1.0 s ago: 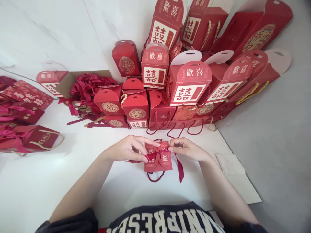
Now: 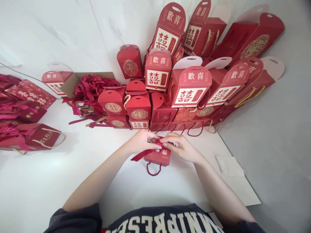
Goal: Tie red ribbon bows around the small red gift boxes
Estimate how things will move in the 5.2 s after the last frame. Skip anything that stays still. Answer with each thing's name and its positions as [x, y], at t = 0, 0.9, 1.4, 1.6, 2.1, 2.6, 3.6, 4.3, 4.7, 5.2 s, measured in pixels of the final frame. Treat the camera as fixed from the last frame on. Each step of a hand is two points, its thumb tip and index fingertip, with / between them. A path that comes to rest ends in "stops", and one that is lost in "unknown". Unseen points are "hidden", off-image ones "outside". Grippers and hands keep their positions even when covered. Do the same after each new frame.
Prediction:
small red gift box with red cord handles: [158, 154] [159, 153] [158, 153] [159, 154] [159, 153] [159, 149] [158, 148] stops
left hand: [162, 149]/[164, 145] [163, 144]/[158, 144] [162, 140]/[157, 143] [163, 139]/[158, 143] [159, 147]/[161, 142] [156, 144]/[161, 141] [156, 140]/[150, 142] [152, 140]/[149, 143] [147, 143]/[155, 149] [144, 140]/[154, 144]
right hand: [165, 144]/[158, 144] [162, 140]/[161, 140] [163, 143]/[163, 144] [165, 145]/[162, 147] [164, 147]/[161, 147] [164, 145]/[161, 145] [164, 142]/[161, 141] [170, 141]/[170, 141] [171, 138]/[166, 134] [169, 140]/[167, 142]

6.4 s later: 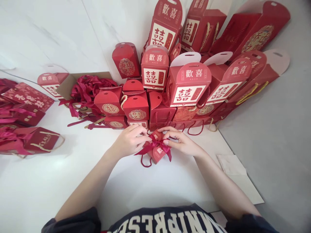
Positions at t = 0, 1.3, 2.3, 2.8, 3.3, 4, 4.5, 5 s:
left hand: [146, 138]/[151, 139] [150, 139]/[158, 138] [148, 139]/[151, 140] [155, 137]/[149, 145] [151, 136]/[145, 145] [149, 134]/[148, 143] [157, 141]/[146, 145] [155, 137]/[144, 145]
right hand: [165, 141]/[164, 144] [165, 141]/[166, 145] [164, 141]/[166, 145] [163, 138]/[167, 144] [167, 138]/[169, 146] [169, 135]/[168, 144] [169, 150]/[171, 162] [170, 166]/[173, 172]

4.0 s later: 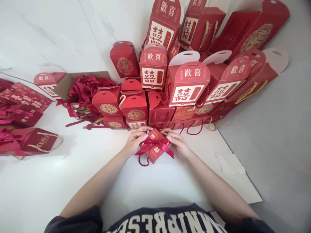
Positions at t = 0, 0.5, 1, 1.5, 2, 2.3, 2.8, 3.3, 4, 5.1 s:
red satin ribbon: [155, 144] [160, 145] [155, 146] [155, 146] [155, 147] [156, 148] [157, 146] [160, 144] [159, 143] [162, 144]
left hand: [148, 134]/[147, 143] [156, 141]/[145, 146] [154, 138]/[143, 145] [153, 145]/[140, 146] [154, 146]/[144, 147] [154, 147]/[145, 147] [156, 145]/[149, 147] [158, 143]/[154, 145] [158, 151]/[153, 148] [152, 149]/[149, 157]
right hand: [168, 136]/[167, 144] [168, 150]/[170, 163] [169, 166]/[172, 172] [129, 175]/[133, 166] [146, 171]/[137, 161] [154, 180]/[143, 172] [158, 161]/[157, 161] [150, 167]/[142, 169] [164, 134]/[161, 135] [167, 139]/[173, 147]

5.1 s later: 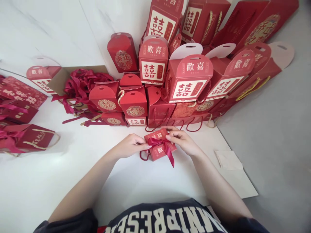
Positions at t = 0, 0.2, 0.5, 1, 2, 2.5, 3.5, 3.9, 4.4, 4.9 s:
small red gift box with red cord handles: [159, 144] [160, 143] [160, 144] [162, 146] [161, 144] [160, 145] [158, 148] [157, 147] [150, 148] [150, 149]
red satin ribbon: [161, 140] [162, 141] [162, 141] [165, 140] [162, 142] [159, 142] [152, 142] [153, 144] [152, 145] [153, 147]
left hand: [152, 146]/[149, 154] [151, 148]/[149, 155] [153, 139]/[148, 136] [165, 141]/[161, 140] [155, 146]/[150, 146] [154, 137]/[146, 141] [144, 143]/[138, 149] [147, 154]/[143, 161] [154, 167]/[150, 176] [148, 187]/[134, 190]
right hand: [166, 136]/[172, 143] [166, 133]/[173, 143] [164, 132]/[168, 141] [163, 133]/[169, 139] [176, 154]/[178, 166] [176, 155]/[173, 161] [151, 141]/[153, 138] [150, 141]/[150, 146] [152, 134]/[150, 141] [152, 132]/[150, 140]

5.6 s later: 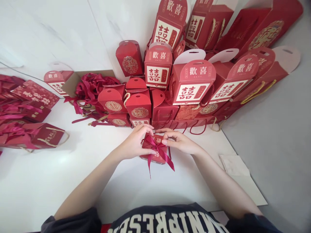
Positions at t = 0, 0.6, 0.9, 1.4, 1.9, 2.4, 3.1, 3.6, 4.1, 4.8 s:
small red gift box with red cord handles: [155, 148] [155, 147] [156, 148] [156, 147] [155, 148] [155, 148] [156, 148] [156, 147] [157, 147] outside
red satin ribbon: [157, 146] [158, 144] [157, 144] [157, 144] [157, 146] [156, 146] [157, 144] [158, 144] [159, 145] outside
left hand: [157, 154]/[152, 139] [157, 149]/[152, 144] [157, 146]/[156, 145] [156, 147]/[152, 144] [155, 153]/[146, 145] [147, 145]/[146, 145] [151, 144]/[155, 145] [159, 147]/[156, 140] [160, 148]/[155, 141] [145, 139]/[146, 137]
right hand: [162, 142]/[162, 146] [161, 140]/[162, 148] [160, 143]/[161, 149] [163, 137]/[164, 147] [162, 140]/[165, 147] [162, 141]/[165, 148] [162, 141]/[164, 147] [161, 138]/[160, 146] [162, 136]/[158, 140] [166, 155]/[164, 162]

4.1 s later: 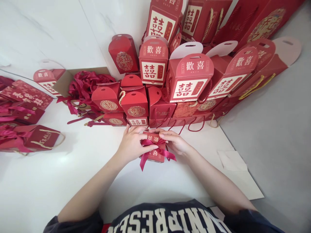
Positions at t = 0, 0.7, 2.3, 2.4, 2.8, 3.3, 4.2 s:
small red gift box with red cord handles: [154, 147] outside stops
red satin ribbon: [156, 146] outside stops
red satin ribbon: hidden hidden hidden hidden [84, 89] [48, 73] [154, 138]
left hand: [158, 147]/[153, 140] [142, 139]/[143, 137] unknown
right hand: [160, 135]/[156, 139] [164, 155]/[162, 161] [153, 165]/[148, 166] [153, 165]/[148, 165] [154, 164]/[148, 164] [153, 164]/[148, 164] [156, 132]/[159, 143]

